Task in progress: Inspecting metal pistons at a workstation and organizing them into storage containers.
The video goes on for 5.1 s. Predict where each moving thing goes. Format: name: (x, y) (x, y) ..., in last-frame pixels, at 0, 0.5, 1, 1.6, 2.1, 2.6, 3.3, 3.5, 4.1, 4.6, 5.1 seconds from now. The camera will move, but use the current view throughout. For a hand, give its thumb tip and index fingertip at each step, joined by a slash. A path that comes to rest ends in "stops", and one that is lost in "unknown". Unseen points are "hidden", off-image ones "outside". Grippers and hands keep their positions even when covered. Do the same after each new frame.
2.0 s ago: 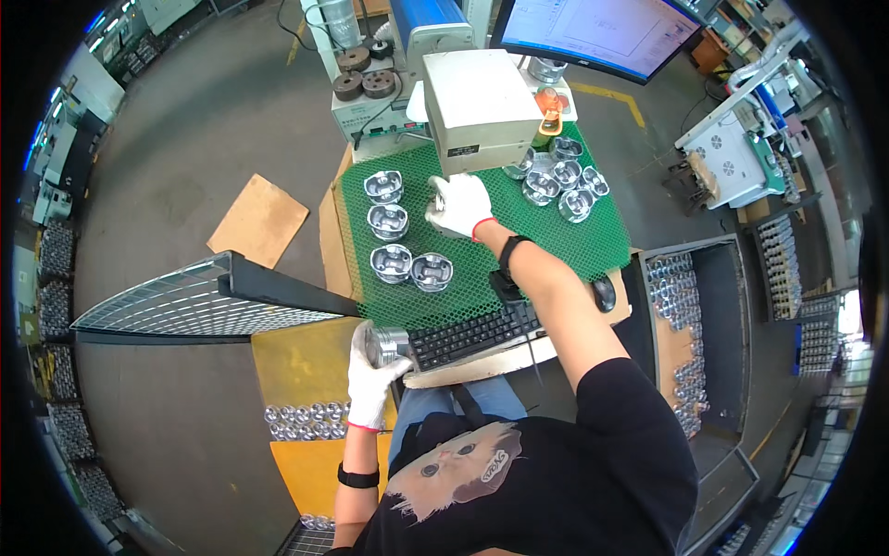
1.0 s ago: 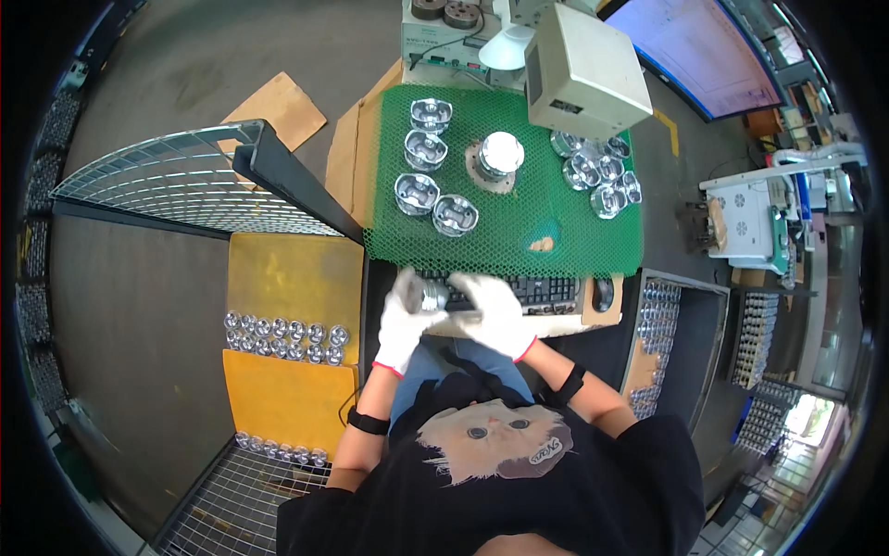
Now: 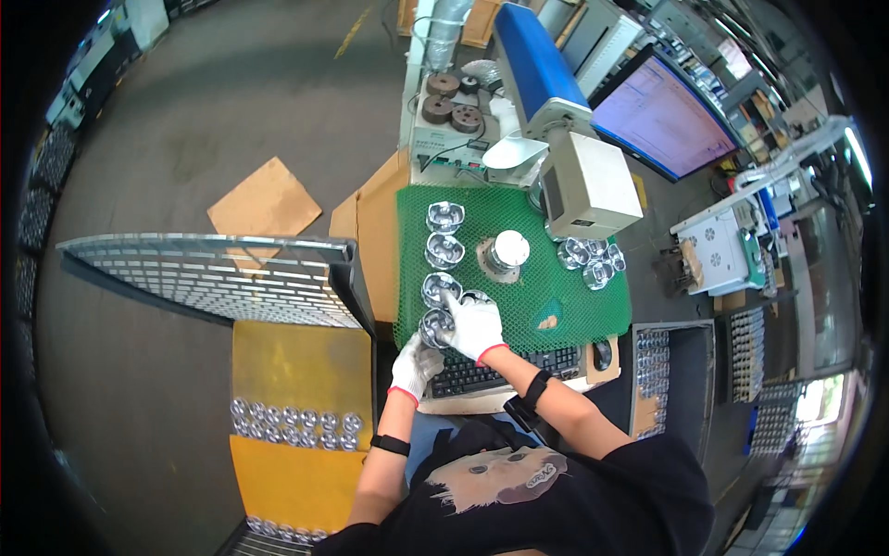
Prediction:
silver metal piston: (438, 328) (437, 348) (548, 395) (490, 421) (358, 476) (293, 390) (257, 390) (254, 393) (253, 393) (253, 393) hidden
silver metal piston: (440, 289) (429, 315) (561, 354) (479, 384) (319, 471) (271, 385) (240, 384) stops
silver metal piston: (475, 300) (465, 309) (584, 369) (512, 375) (362, 375) (284, 366) (251, 367) (254, 373) (268, 398) (270, 395) hidden
pair of silver pistons: (444, 234) (444, 234) (393, 259) (405, 438) outside (343, 477) (340, 440) (345, 430) (312, 391) (299, 396) (299, 396)
left hand: (414, 331)/(427, 338) (431, 290)/(419, 269) (394, 251)/(397, 238) (405, 445)/(404, 432) (366, 553)/(361, 553) (354, 481)/(347, 474) (353, 445)/(344, 436) (357, 435)/(349, 427) (318, 391)/(319, 383) (312, 402)/(297, 393) (380, 474)/(363, 458)
right hand: (444, 331)/(448, 292) (436, 328)/(432, 322) (553, 383)/(556, 374) (489, 404)/(484, 397) (347, 468)/(336, 460) (288, 382)/(284, 379) (255, 382)/(246, 379) (253, 387)/(241, 377) (276, 402)/(264, 389) (335, 402)/(332, 391) (368, 452)/(363, 443)

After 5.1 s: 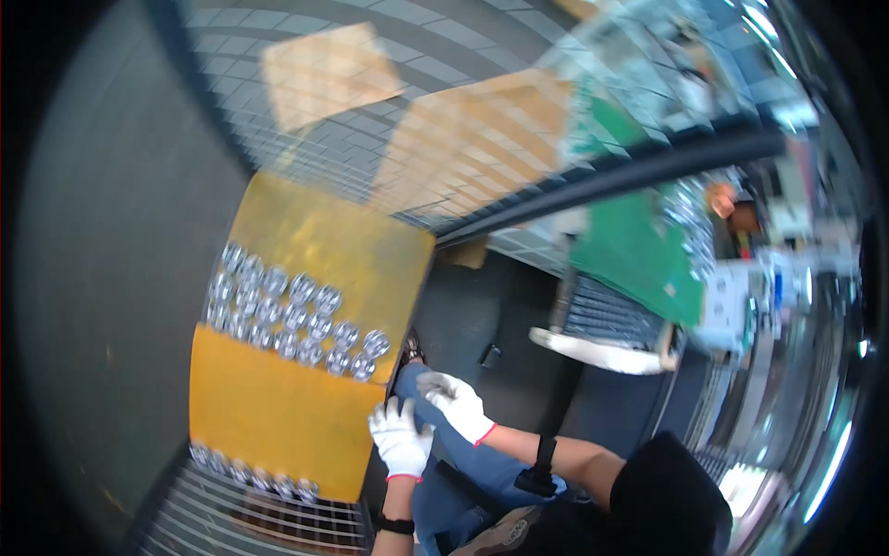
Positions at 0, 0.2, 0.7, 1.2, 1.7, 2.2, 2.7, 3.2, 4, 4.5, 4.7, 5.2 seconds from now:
silver metal piston: (671, 204) (671, 204) (661, 212) (673, 229) (702, 424) outside outside outside (410, 486) (365, 305) (355, 308) (351, 302)
left hand: (428, 426)/(408, 401) (470, 406)/(464, 373) (626, 228)/(629, 187) (632, 254)/(625, 211) (657, 428)/(632, 383) outside outside outside (439, 480)/(403, 469) (462, 522)/(452, 522) (468, 523)/(457, 523) (485, 543)/(476, 543)
right hand: (429, 393)/(420, 379) (528, 368)/(524, 351) (645, 234)/(657, 223) (673, 248)/(670, 215) (654, 473)/(685, 368) outside outside outside (409, 461)/(394, 463) (370, 313)/(370, 311) (364, 314)/(363, 313) (387, 355)/(391, 351)

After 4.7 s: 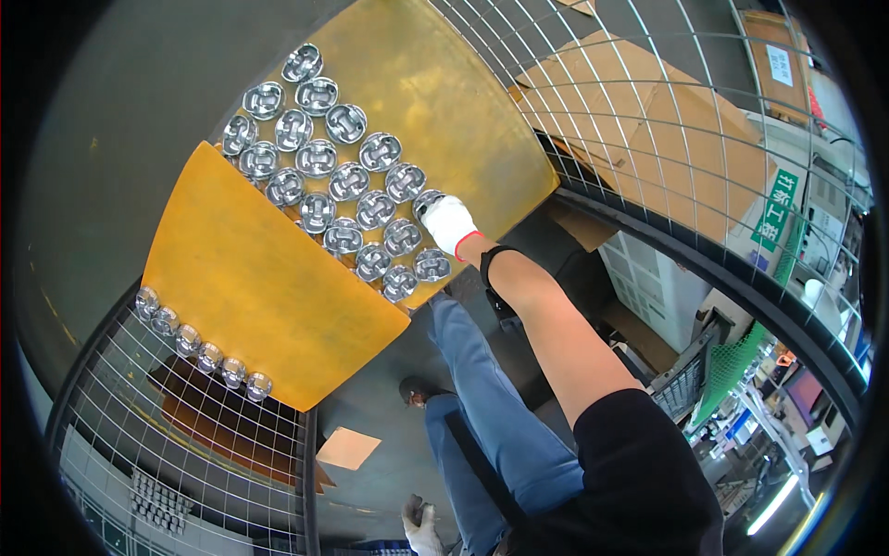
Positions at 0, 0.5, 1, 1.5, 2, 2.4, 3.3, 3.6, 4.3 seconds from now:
left hand: (428, 508)/(411, 497) (419, 516)/(407, 510) (380, 485)/(385, 478) (374, 442)/(371, 438) (533, 433)/(536, 415) (568, 433)/(573, 415) (566, 478)/(573, 470) stops
right hand: (436, 219)/(433, 217) (438, 285)/(443, 281) (528, 405)/(528, 394) (544, 438)/(548, 424) (544, 466)/(541, 462) (492, 479)/(489, 476) (512, 485)/(506, 484) (509, 473)/(511, 473) (505, 477)/(505, 476)

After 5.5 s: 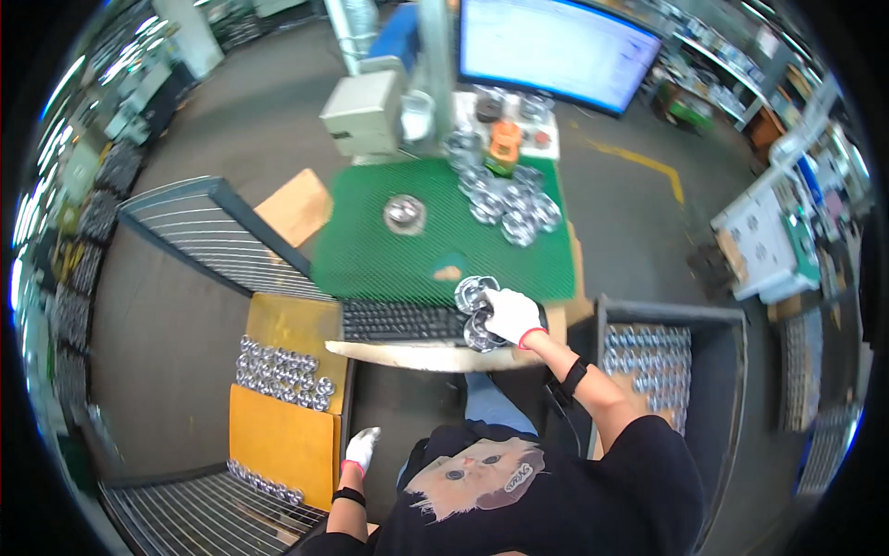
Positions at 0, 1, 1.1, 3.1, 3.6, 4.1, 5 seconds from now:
silver metal piston: (483, 329) (457, 267) (425, 278) (450, 231) (410, 216) (408, 208) (408, 208)
silver metal piston: (476, 293) (449, 222) stops
left hand: (376, 433)/(377, 433) (316, 398)/(321, 400) (298, 345)/(303, 340) (365, 330)/(364, 313) (317, 363)/(312, 358) (349, 334)/(351, 320) (349, 341)/(351, 325)
right hand: (488, 321)/(489, 305) (457, 274)/(467, 267) (438, 261)/(434, 265) (465, 221)/(455, 219) (405, 216)/(409, 211) (388, 299)/(394, 274) (429, 341)/(434, 333)

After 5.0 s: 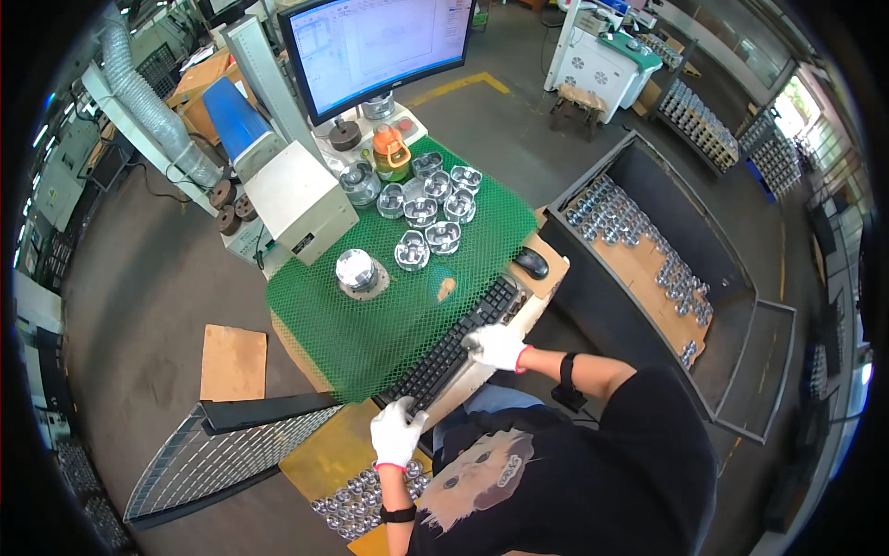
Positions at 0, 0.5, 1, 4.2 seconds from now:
silver metal piston: (357, 270) (357, 270) (357, 270) (392, 453)
silver metal piston: (443, 238) (441, 237) (430, 355) (358, 278)
left hand: (423, 416)/(410, 404) (423, 423)/(406, 415) (413, 418)/(388, 405) (417, 447)/(378, 451)
right hand: (471, 352)/(465, 343) (440, 250)/(439, 249) (428, 323)/(425, 340) (361, 283)/(352, 271)

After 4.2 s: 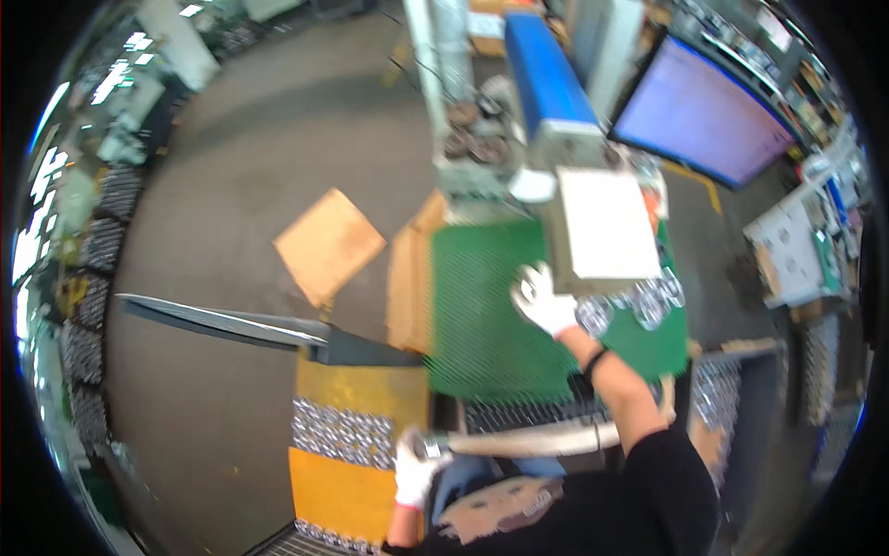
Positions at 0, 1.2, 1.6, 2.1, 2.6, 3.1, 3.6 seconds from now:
silver metal piston: (431, 446) (460, 435) (470, 287) (474, 263) stops
silver metal piston: (594, 316) (594, 316) (594, 316) (594, 316) (621, 332) (477, 396) (456, 415)
left hand: (452, 456)/(414, 428) (465, 425)/(455, 402) (413, 457)/(408, 448) (452, 420)/(450, 408) (475, 422)/(470, 401) (474, 436)/(464, 398) (465, 428)/(440, 388)
right hand: (528, 291)/(528, 274) (474, 433)/(460, 417) (465, 292)/(471, 295) (537, 387)/(544, 386) (613, 341)/(613, 337) (511, 376)/(487, 373) (482, 406)/(463, 403)

